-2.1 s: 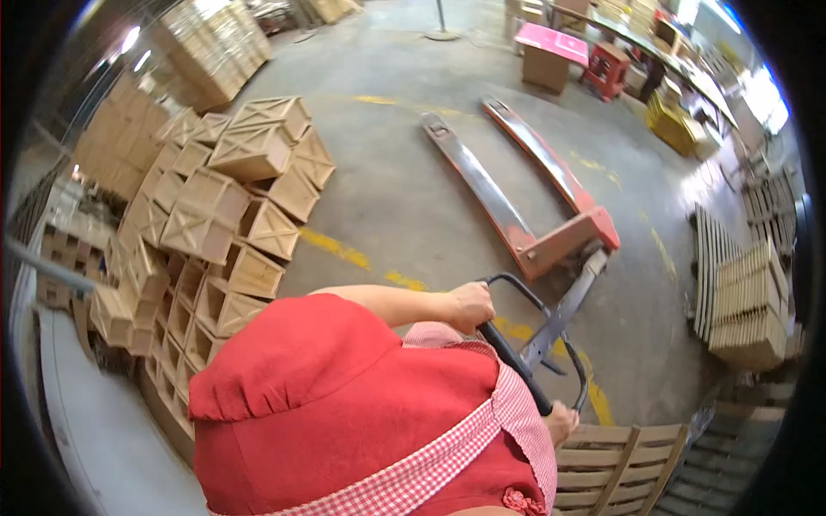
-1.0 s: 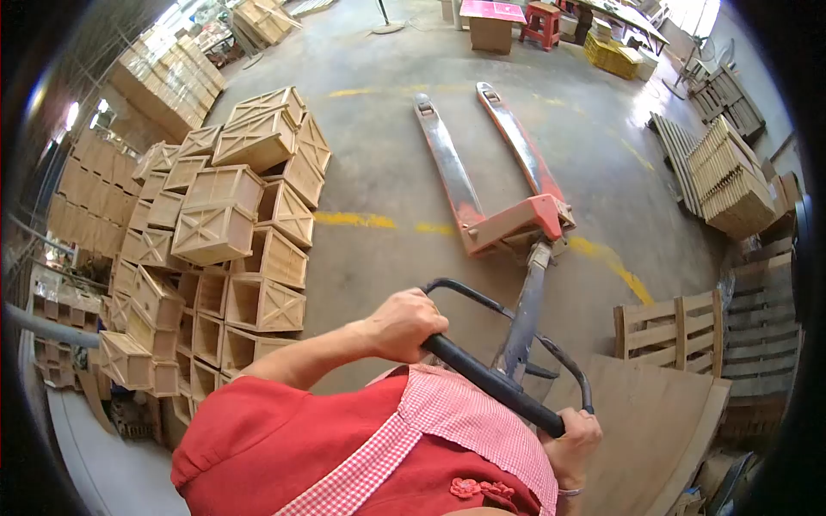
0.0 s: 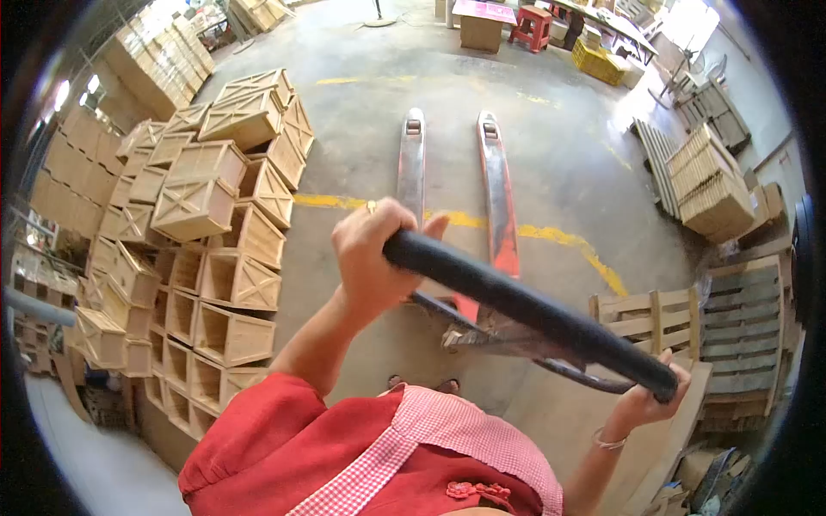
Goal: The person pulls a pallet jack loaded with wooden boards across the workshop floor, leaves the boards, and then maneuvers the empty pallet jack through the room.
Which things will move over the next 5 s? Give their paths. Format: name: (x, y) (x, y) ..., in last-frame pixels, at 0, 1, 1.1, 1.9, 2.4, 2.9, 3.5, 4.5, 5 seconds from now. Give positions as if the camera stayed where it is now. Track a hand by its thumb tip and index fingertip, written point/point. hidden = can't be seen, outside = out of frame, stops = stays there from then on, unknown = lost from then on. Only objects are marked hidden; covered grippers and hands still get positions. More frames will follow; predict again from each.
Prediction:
red pallet jack: (471, 307) (466, 253) (450, 245) (394, 171) (373, 125) (353, 97) (349, 79) (369, 23) (406, 48)
left hand: (444, 222)/(405, 234) (355, 305)/(334, 302) (325, 270)/(301, 272) (252, 85)/(236, 85) (231, 65)/(224, 70) (233, 51)/(218, 52) (222, 44)/(215, 47) outside outside
right hand: (668, 354)/(661, 374) (540, 98)/(555, 111) (519, 84)/(535, 94) (461, 23)/(472, 26) (395, 7)/(404, 6) outside outside outside outside

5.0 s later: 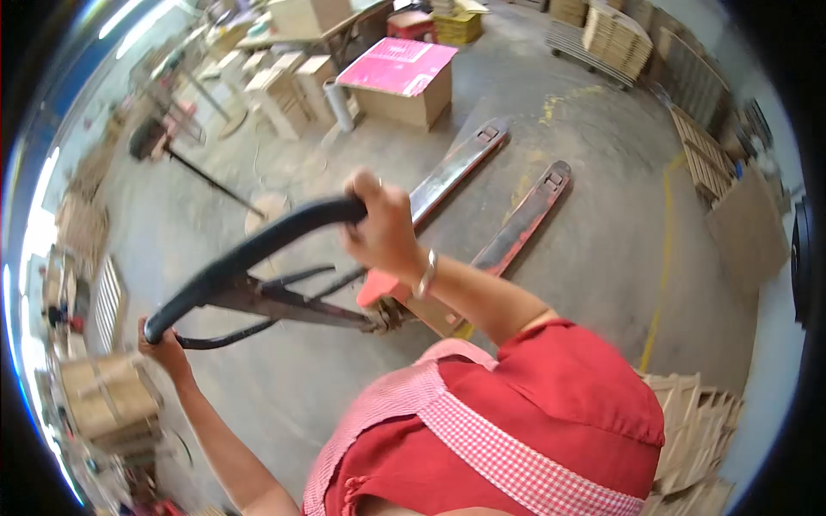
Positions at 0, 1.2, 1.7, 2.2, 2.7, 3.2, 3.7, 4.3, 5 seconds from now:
red pallet jack: (407, 290) (385, 58) (461, 30) (537, 39) (594, 63) (612, 52) (630, 40) (624, 28) (629, 22)
left hand: (160, 317)/(153, 314) (366, 10)/(356, 14) outside (576, 7)/(576, 5) (630, 30)/(628, 27) (645, 35)/(645, 30) (622, 8)/(620, 6) outside outside
right hand: (346, 213)/(353, 202) (482, 59)/(485, 64) (572, 37)/(575, 43) (635, 58)/(643, 66) (702, 98)/(703, 103) (700, 78)/(702, 85) (674, 44)/(674, 48) (663, 28)/(664, 32) (653, 12)/(654, 15)

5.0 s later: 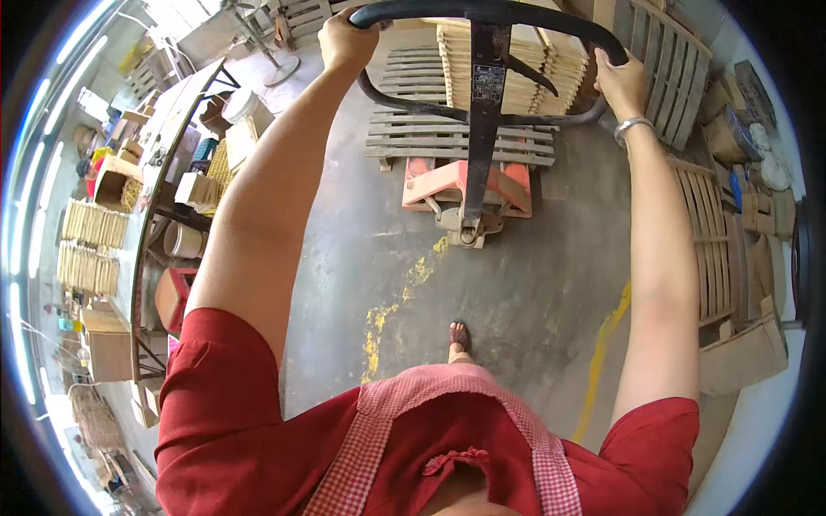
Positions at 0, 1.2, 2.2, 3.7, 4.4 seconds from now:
red pallet jack: (469, 187) (465, 206) (466, 221) (463, 216) (452, 221)
gray slatted wooden pallet: (445, 119) (446, 191) (443, 272) (437, 239) (390, 256)
stack of light wooden boards: (512, 62) (511, 144) (528, 240) (514, 206) (469, 221)
left hand: (372, 22)/(364, 17) (394, 414)/(394, 411) (398, 383)/(394, 381) (398, 394)/(395, 392) (412, 373)/(411, 368)
right hand: (595, 47)/(601, 61) (524, 414)/(530, 412) (546, 386)/(554, 386) (513, 404)/(523, 398) (527, 387)/(544, 379)

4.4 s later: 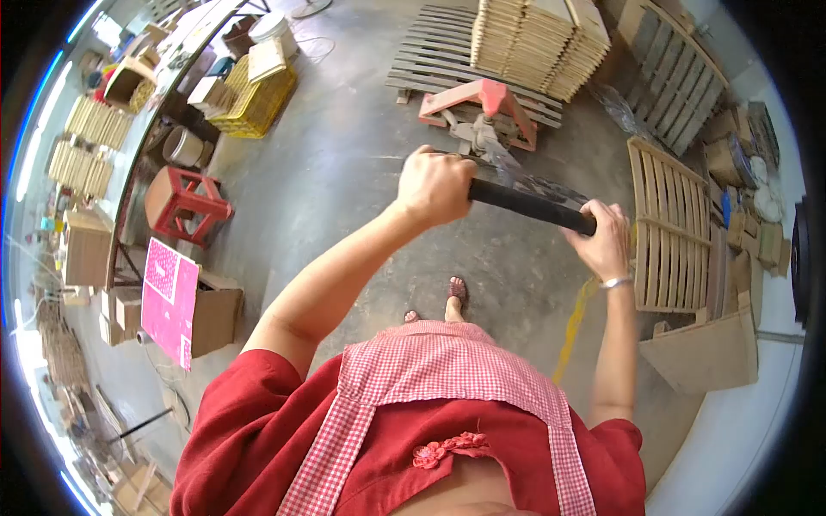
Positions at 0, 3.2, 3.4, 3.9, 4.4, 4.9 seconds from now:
red pallet jack: (483, 116) (452, 70) (438, 39) (460, 42) (486, 9) (534, 169)
gray slatted wooden pallet: (467, 64) (471, 76) (471, 76) (471, 76) outside (524, 111)
stack of light wooden boards: (538, 45) (546, 44) (546, 44) (546, 44) outside (614, 75)
narrow wooden slat: hidden (426, 60) (426, 60) (426, 60) (436, 67) (477, 102)
left hand: (460, 191)/(459, 185) (404, 79)/(390, 85) (396, 83)/(391, 89) outside outside (384, 231)/(374, 217)
right hand: (569, 228)/(585, 217) outside outside outside (598, 4)/(609, 31) (473, 243)/(484, 261)

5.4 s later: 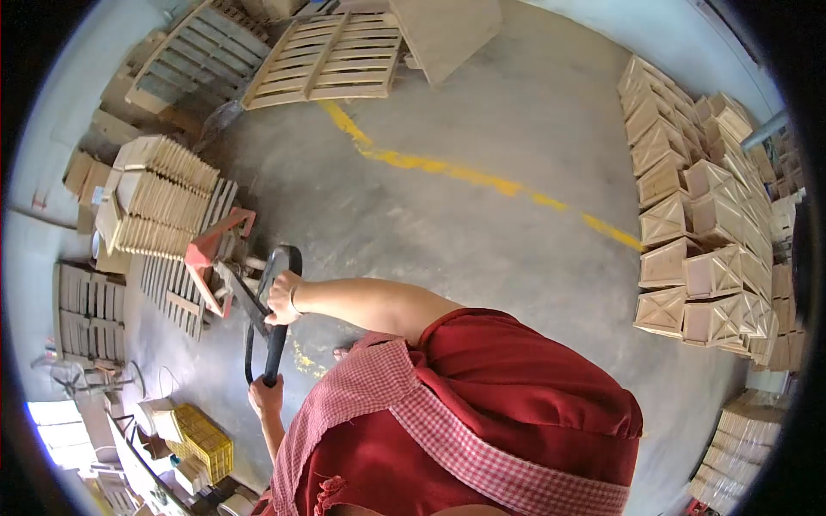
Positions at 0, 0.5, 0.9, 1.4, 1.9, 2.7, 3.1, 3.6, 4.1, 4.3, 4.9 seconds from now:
red pallet jack: (219, 261) (252, 295) (247, 360) (377, 464) (390, 493) (459, 492) (335, 151) (376, 163) (437, 175) (457, 180) (610, 178)
gray slatted wooden pallet: (181, 264) (205, 301) (196, 362) (323, 484) (345, 512) outside (263, 175) (303, 185) (364, 194) (377, 197) (567, 170)
stack of light wooden boards: (155, 197) (163, 222) (141, 294) (309, 440) (307, 502) outside (237, 92) (257, 87) (309, 87) (326, 86) (511, 22)
narrow wooden slat: (183, 303) (208, 343) (196, 411) (320, 515) outside outside (263, 224) (304, 240) (361, 262) (379, 271) (582, 252)
left hand: (280, 374)/(273, 381) (347, 413)/(338, 422) (402, 452)/(396, 457) (521, 478)/(516, 482) (568, 466)/(566, 466) (614, 432)/(611, 432) (526, 171)/(527, 177) (581, 238)/(575, 240) (626, 299)/(623, 301) (637, 320)/(634, 322) (690, 354)/(689, 358)
right hand: (270, 319)/(288, 303) (343, 359)/(362, 344) (410, 395)/(436, 369) (546, 427)/(558, 400) (613, 381)/(608, 367) (629, 339)/(623, 325) (526, 101)/(522, 97) (582, 148)/(576, 148) (633, 203)/(628, 200) (651, 224)/(646, 218) (716, 240)/(706, 222)

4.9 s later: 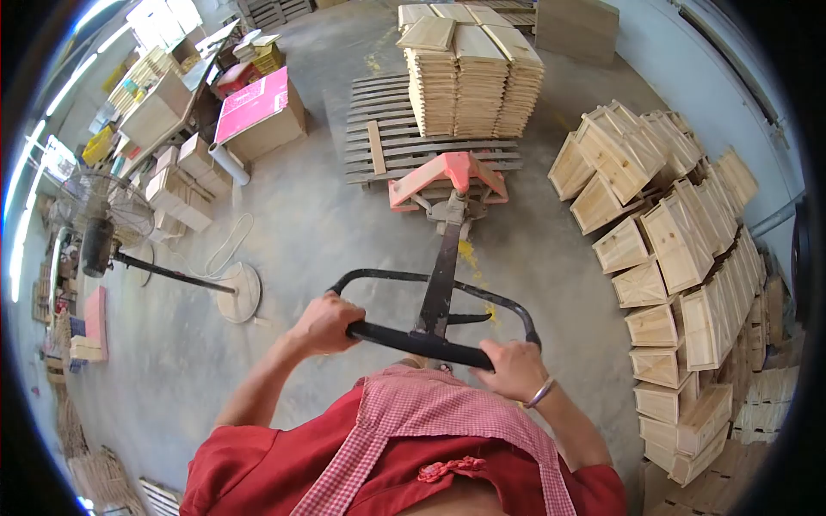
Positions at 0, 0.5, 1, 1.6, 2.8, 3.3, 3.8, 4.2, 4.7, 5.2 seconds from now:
red pallet jack: (450, 186) (430, 222) (428, 216) (427, 235) (401, 139) (496, 66) (425, 36) (380, 24) (358, 20) (333, 3)
gray slatted wooden pallet: (416, 132) (400, 157) (407, 157) (407, 162) (400, 87) (495, 42) (434, 19) (394, 13) (378, 13) outside
stack of light wooden boards: (471, 71) (459, 78) (464, 84) (466, 93) (462, 49) (523, 14) outside outside outside outside
narrow wooden slat: (376, 147) (356, 168) (360, 167) (367, 178) (361, 89) (465, 28) (409, 9) (377, 2) (358, 4) outside
left hand: (356, 335)/(351, 326) (355, 117)/(344, 112) (330, 213)/(305, 241) (324, 303)/(317, 336) (311, 59)/(294, 61) (359, 30)/(354, 30) (326, 16)/(321, 17) (293, 12)/(287, 14) (260, 15)/(252, 14) (265, 8)/(264, 5)
right hand: (474, 372)/(492, 358) (574, 163)/(589, 166) (599, 196)/(610, 218) (520, 132)/(538, 146) (476, 15)/(485, 19) (485, 6)/(492, 8) outside outside outside outside

